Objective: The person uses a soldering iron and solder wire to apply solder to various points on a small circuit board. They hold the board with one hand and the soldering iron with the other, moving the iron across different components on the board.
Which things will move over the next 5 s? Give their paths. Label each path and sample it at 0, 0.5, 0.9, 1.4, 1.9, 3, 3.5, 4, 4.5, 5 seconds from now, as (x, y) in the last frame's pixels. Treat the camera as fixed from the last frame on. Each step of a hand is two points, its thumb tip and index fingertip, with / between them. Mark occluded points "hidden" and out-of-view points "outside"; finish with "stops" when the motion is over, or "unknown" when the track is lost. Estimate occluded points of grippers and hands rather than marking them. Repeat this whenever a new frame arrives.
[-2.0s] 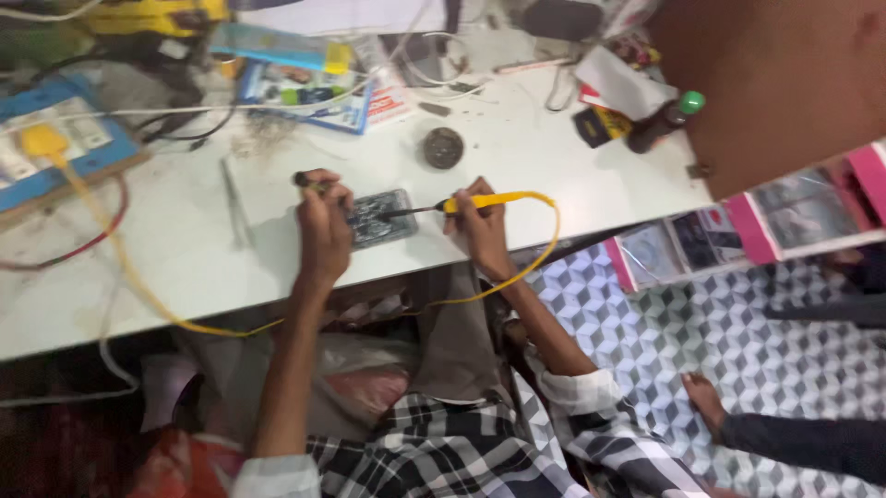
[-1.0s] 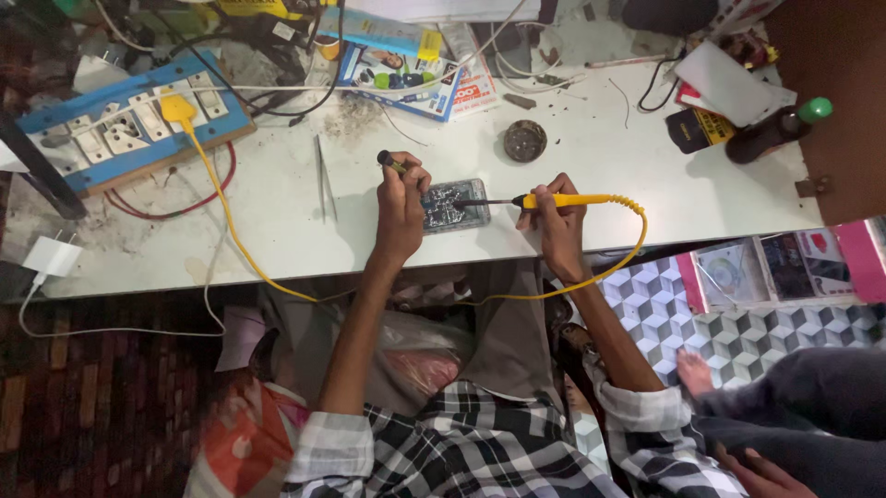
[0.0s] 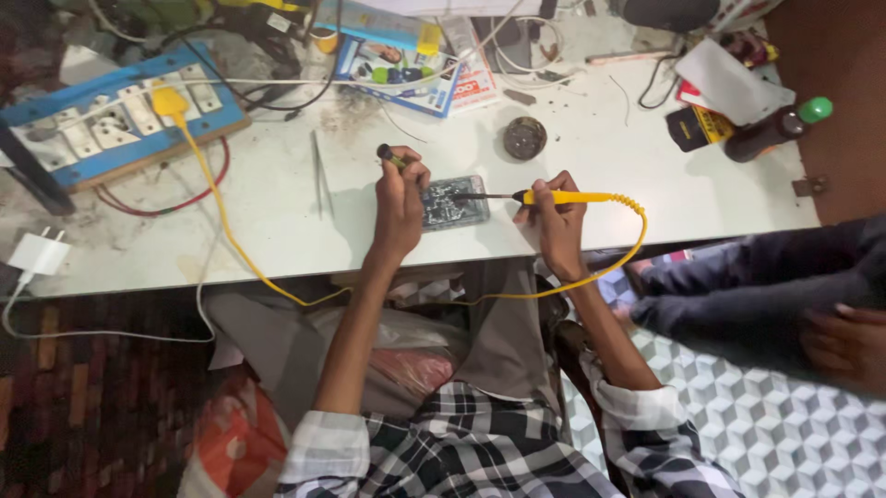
yellow soldering iron: (547, 196) (549, 197) (543, 196) (543, 197) (542, 197) (543, 192) (541, 197) (543, 197) (544, 200) (521, 226)
right hand: (537, 181)/(541, 196) (539, 180)/(541, 197) (532, 182)/(534, 196) (533, 183)/(536, 199) (531, 184)/(535, 198) (534, 178)/(535, 196) (530, 181)/(535, 197) (531, 183)/(536, 199) (528, 188)/(535, 202) (494, 226)/(497, 219)

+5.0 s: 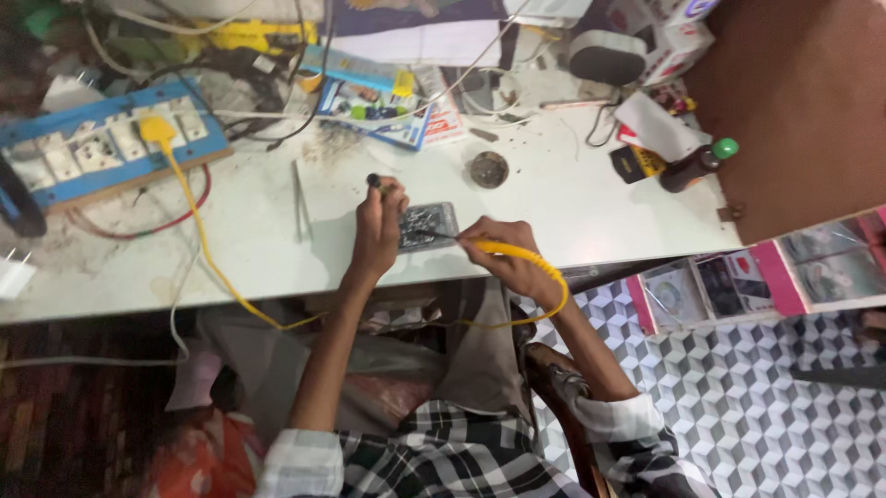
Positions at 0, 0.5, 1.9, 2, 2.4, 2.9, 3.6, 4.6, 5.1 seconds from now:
yellow soldering iron: (487, 246) (511, 226) (510, 212) (505, 212) (502, 213) (501, 217) (502, 214) (501, 210) (500, 206)
green and black screwdriver: (382, 187) (367, 186) (366, 188) (366, 186) (371, 186) (371, 189) (373, 189) (366, 202) (354, 198)
left hand: (395, 190)/(399, 192) (381, 187)/(386, 192) (383, 188)/(386, 191) (384, 186)/(389, 191) (387, 186)/(390, 191) (387, 189)/(390, 194) (390, 187)/(391, 191) (384, 199)/(390, 194) (371, 193)/(383, 190)
right hand: (463, 247)/(466, 242) (500, 231)/(507, 210) (507, 207)/(500, 209) (503, 205)/(496, 209) (496, 206)/(491, 210) (496, 209)/(492, 217) (493, 209)/(493, 215) (497, 201)/(495, 210) (491, 202)/(490, 208)

